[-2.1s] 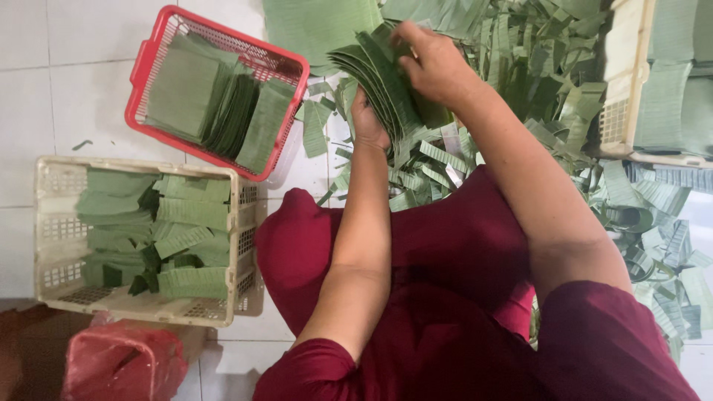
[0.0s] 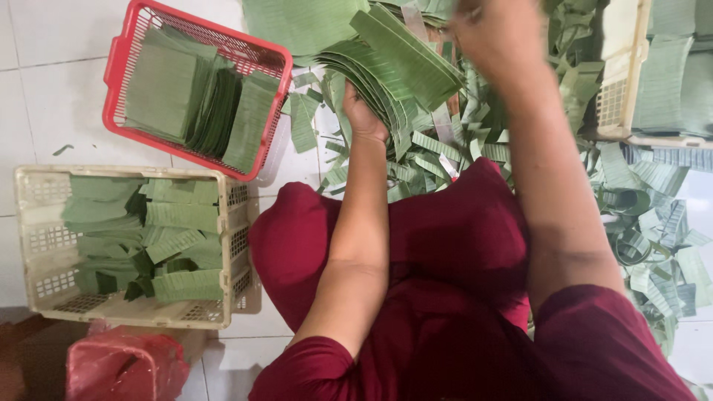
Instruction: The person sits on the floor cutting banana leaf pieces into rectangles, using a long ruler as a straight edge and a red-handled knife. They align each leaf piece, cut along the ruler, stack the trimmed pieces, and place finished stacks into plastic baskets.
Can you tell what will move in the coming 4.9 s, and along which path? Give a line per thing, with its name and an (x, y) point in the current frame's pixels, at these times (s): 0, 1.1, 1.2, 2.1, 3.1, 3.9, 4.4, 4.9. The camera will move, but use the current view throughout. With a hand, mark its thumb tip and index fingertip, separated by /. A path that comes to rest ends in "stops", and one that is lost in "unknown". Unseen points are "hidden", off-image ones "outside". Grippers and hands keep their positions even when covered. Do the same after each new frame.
stack of cut banana leaf pieces: (392, 69) (374, 67) (372, 66) (396, 72) (383, 68) (394, 76) (382, 73) (382, 66)

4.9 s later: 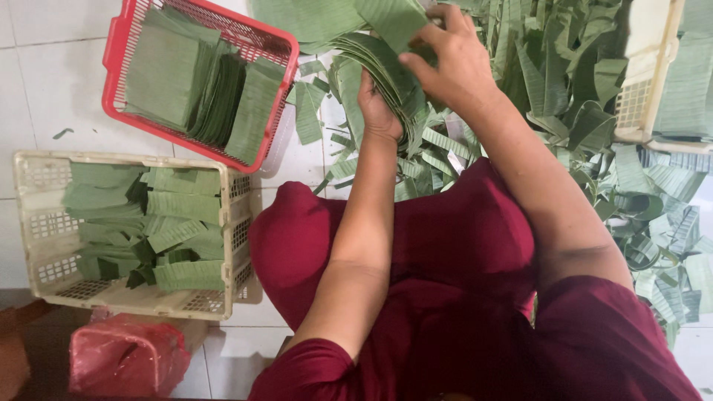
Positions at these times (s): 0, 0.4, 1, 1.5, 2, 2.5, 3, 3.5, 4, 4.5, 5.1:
stack of cut banana leaf pieces: (393, 58) (391, 59) (394, 57) (403, 62) (397, 51) (407, 59) (396, 55) (393, 50) (392, 48) (398, 44) (404, 51)
left hand: (365, 62)/(381, 39) (358, 61)/(379, 44) (358, 61)/(382, 52) (357, 61)/(379, 53) (360, 61)/(382, 46) (357, 60)/(380, 48) (360, 62)/(384, 50) (357, 60)/(381, 49) (354, 59)/(379, 47) (363, 60)/(390, 44) (371, 56)/(377, 41)
right hand: (404, 64)/(415, 46) (404, 77)/(403, 58) (413, 72)/(407, 30) (578, 11)/outside (412, 72)/(410, 50) (484, 41)/(478, 28) (428, 71)/(411, 36) (404, 80)/(413, 52) (403, 103)/(414, 77) (402, 96)/(410, 65) (582, 88)/(592, 70)

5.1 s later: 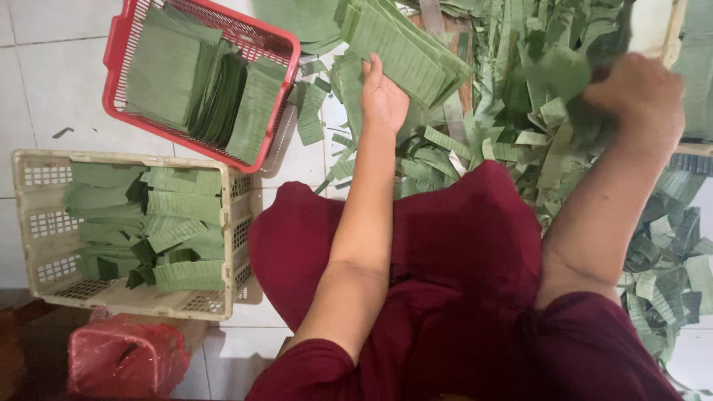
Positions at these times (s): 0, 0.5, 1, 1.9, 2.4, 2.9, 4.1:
stack of cut banana leaf pieces: (405, 51) (398, 48) (394, 76) (406, 79) (406, 73) (406, 72) (420, 76)
curled bundle of banana leaf offcuts: (570, 87) (567, 151) stops
left hand: (372, 56)/(379, 41) (401, 56)/(398, 38) (372, 53)/(404, 29) (381, 63)/(406, 51) (379, 65)/(408, 60) (382, 65)/(409, 58) (392, 64)/(417, 47)
right hand: (584, 88)/(594, 71) (424, 83)/(436, 45) (411, 101)/(415, 61) (427, 78)/(435, 45) (415, 105)/(434, 60) (417, 100)/(433, 58) (457, 65)/(473, 20)

